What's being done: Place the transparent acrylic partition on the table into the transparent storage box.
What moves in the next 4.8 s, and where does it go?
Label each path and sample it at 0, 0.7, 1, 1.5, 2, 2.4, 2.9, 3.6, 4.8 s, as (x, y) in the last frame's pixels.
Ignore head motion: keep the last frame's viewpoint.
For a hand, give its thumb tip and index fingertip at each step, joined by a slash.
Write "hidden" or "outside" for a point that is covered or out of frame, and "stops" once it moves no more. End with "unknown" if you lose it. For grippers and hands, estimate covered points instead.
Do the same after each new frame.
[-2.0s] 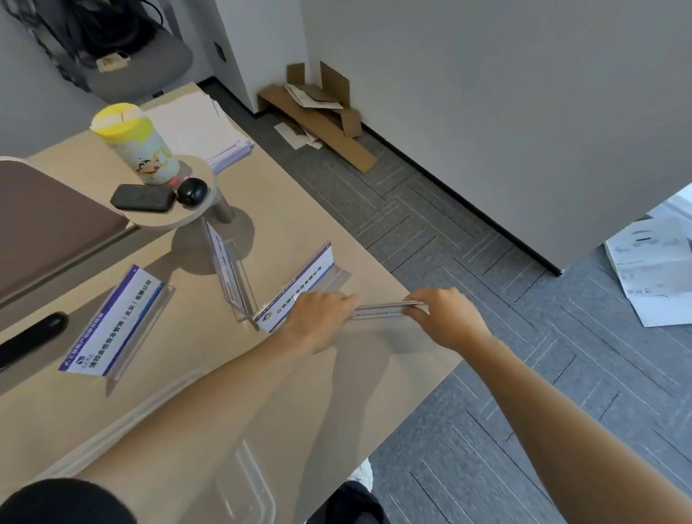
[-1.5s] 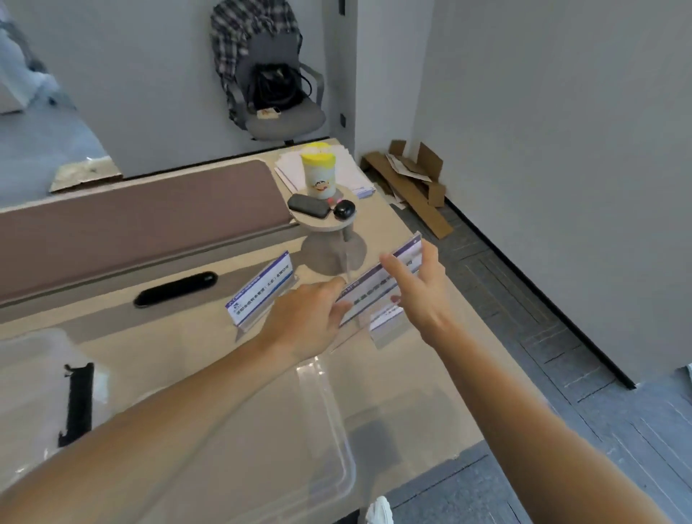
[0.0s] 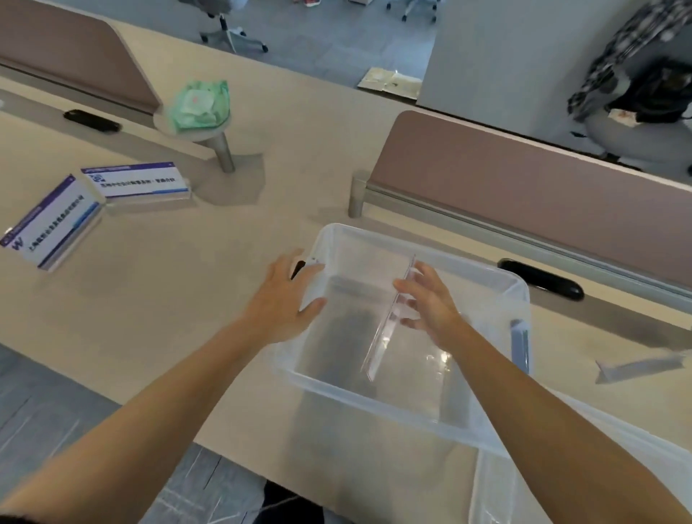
clear acrylic name-card stand: (390, 321) (367, 329) (363, 324) (332, 314) (321, 315) stops
left hand: (323, 299)/(320, 268) (302, 288)/(320, 266) (303, 289)/(322, 267) (301, 291)/(319, 268) (300, 293)/(319, 267) (316, 286)/(318, 266) (491, 342)/(495, 338) outside outside
right hand: (389, 281)/(404, 262) (356, 306)/(384, 275) (345, 334)/(369, 280) (314, 327)/(336, 273) (305, 322)/(332, 268) (335, 302)/(351, 270) (590, 396)/(593, 384) outside outside

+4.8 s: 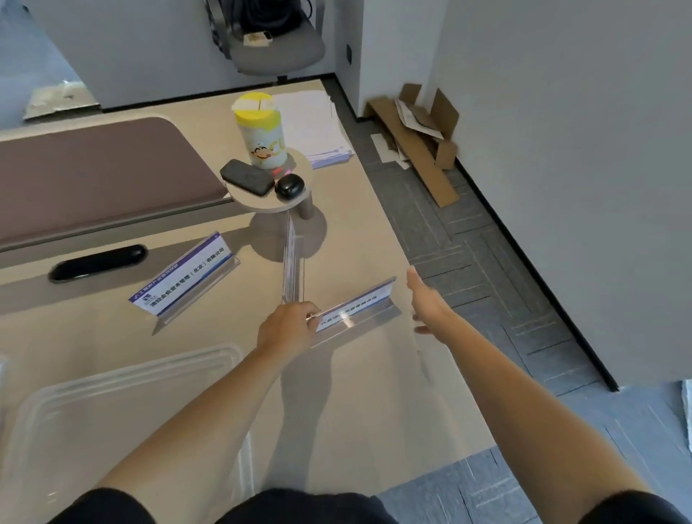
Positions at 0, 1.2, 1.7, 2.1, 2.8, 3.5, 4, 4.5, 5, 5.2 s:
clear acrylic name-card stand: (355, 309) (372, 290) (276, 290) (57, 342) outside outside outside outside outside outside
left hand: (317, 317)/(319, 316) (350, 346)/(342, 298) (279, 384)/(253, 307) outside/(19, 379) outside outside outside outside outside outside
right hand: (410, 267)/(409, 285) (372, 236)/(375, 220) (258, 240)/(259, 217) outside/(22, 244) outside outside outside outside outside outside

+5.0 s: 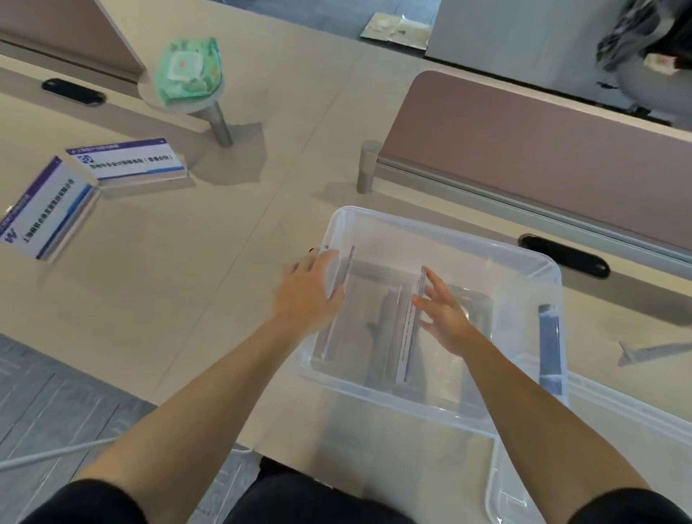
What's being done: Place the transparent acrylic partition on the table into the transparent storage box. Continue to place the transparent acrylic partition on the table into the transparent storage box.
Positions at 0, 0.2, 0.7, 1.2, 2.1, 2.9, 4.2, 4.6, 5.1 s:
clear acrylic name-card stand: (411, 326) (410, 326) (397, 320) (368, 310) (362, 307) stops
left hand: (339, 284)/(334, 250) (335, 282)/(335, 251) (329, 283)/(337, 251) (339, 290)/(337, 250) (337, 287)/(332, 250) (602, 426)/(607, 408) outside outside outside
right hand: (404, 297)/(415, 267) (406, 323)/(428, 268) (385, 349)/(402, 278) (357, 330)/(375, 270) (371, 313)/(384, 271) outside outside outside outside

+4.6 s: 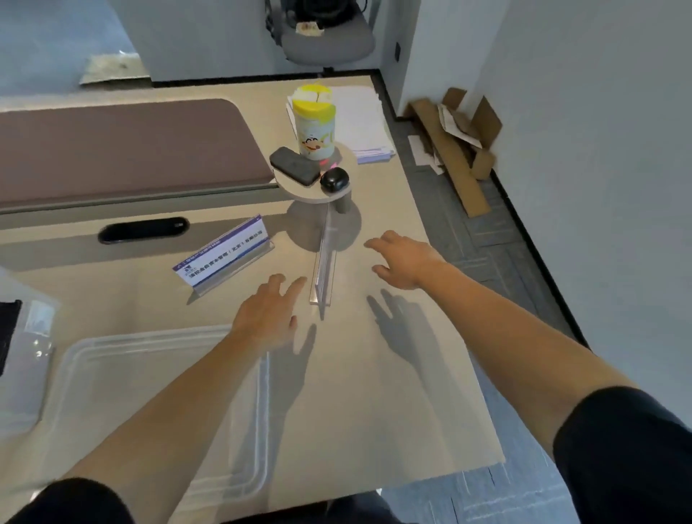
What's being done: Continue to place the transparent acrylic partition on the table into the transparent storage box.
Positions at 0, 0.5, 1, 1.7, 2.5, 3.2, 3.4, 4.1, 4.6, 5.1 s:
clear acrylic name-card stand: (324, 263) (325, 255) (334, 263) (312, 309) outside outside outside outside outside outside
left hand: (299, 312)/(302, 273) (324, 287)/(328, 262) (330, 299)/(330, 276) (296, 397)/(299, 362) outside outside outside outside outside outside
right hand: (375, 265)/(367, 241) (335, 246)/(317, 212) (330, 253)/(325, 221) (290, 259)/(309, 238) outside outside outside outside outside outside

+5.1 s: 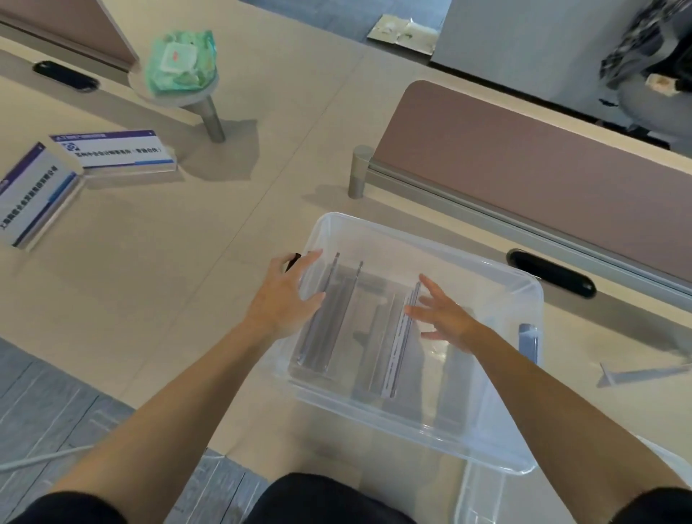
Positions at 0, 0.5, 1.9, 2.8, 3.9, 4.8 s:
clear acrylic name-card stand: (401, 340) (398, 340) (368, 326) stops
clear acrylic name-card stand: (647, 375) (647, 375) (647, 375) (647, 375) (647, 375) (657, 363)
left hand: (321, 291)/(317, 247) (319, 291)/(317, 249) (316, 291)/(318, 250) (489, 365)/(489, 357) outside/(683, 452) (667, 363)/(652, 377)
right hand: (398, 309)/(412, 278) (388, 379)/(412, 298) (345, 355)/(374, 285) (642, 449)/(627, 436) outside outside

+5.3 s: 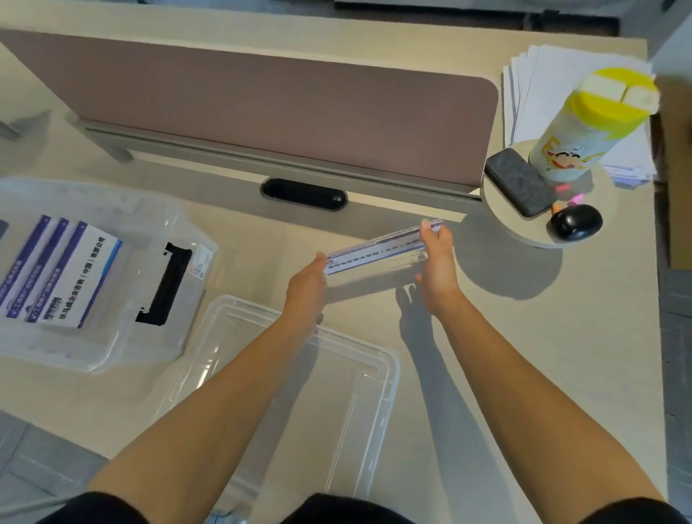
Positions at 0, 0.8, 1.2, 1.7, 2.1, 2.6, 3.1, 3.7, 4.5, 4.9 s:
clear acrylic name-card stand: (378, 252) (177, 303) outside outside outside (21, 246) (104, 273) (113, 280) (104, 279) (88, 276)
left hand: (320, 252)/(329, 267) (134, 438)/(100, 319) outside outside outside outside outside stops
right hand: (422, 224)/(420, 226) (135, 262)/(170, 224) outside outside outside outside (73, 274)/(87, 256) (76, 290)/(104, 237) (59, 324)/(99, 243) (39, 324)/(79, 243)

